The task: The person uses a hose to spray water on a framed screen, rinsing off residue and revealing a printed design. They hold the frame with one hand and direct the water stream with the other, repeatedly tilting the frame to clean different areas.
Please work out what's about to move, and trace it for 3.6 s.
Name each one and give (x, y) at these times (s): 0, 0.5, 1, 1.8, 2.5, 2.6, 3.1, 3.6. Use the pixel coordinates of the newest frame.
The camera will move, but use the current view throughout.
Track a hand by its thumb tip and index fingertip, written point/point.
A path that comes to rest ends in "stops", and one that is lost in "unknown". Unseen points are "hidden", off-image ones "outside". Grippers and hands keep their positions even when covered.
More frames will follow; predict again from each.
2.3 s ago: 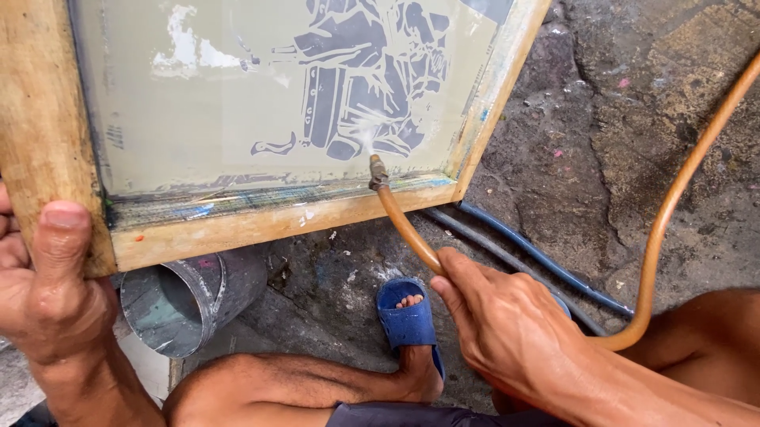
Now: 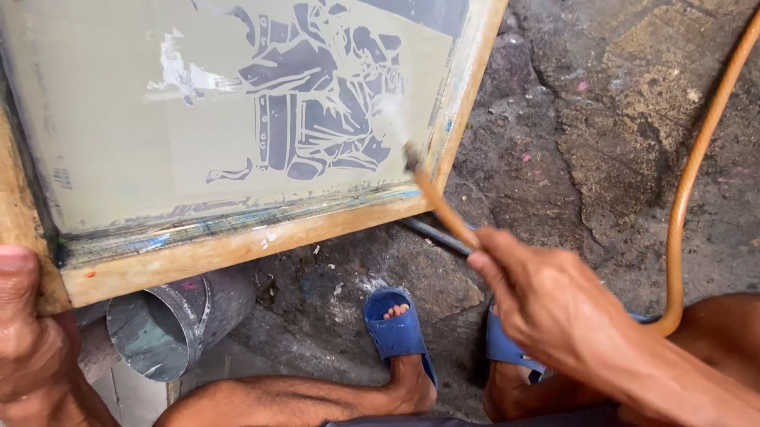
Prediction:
wood-framed printing screen: hidden (254, 102) (258, 104) (232, 103) stops
orange hose with metal nozzle: (449, 216) (452, 192) (410, 223) (321, 292) (298, 288) (300, 289) (313, 286) (299, 293)
right hand: (469, 267)/(480, 269) (485, 247)/(474, 218) (454, 279)/(447, 267) (355, 371)/(350, 327) (331, 358)/(339, 345) (331, 358)/(342, 349) (344, 353)/(347, 326) (347, 370)/(338, 318)

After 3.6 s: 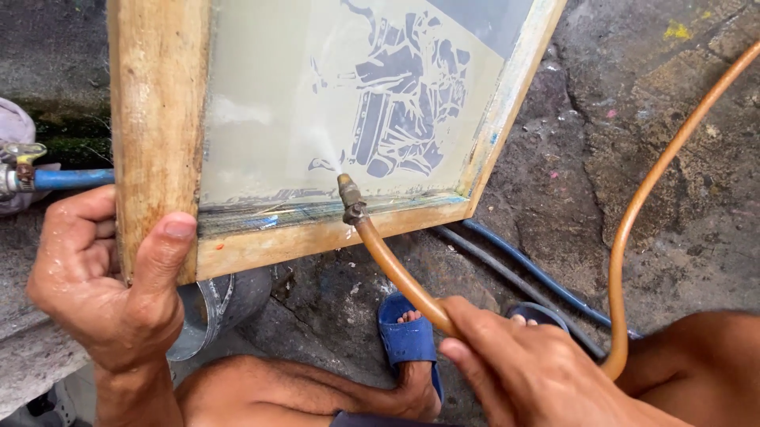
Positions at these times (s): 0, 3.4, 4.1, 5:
wood-framed printing screen: (327, 93) outside outside (390, 64)
orange hose with metal nozzle: (398, 275) outside outside (451, 303)
right hand: (453, 348)/(438, 299) outside outside (503, 377)/(491, 333)

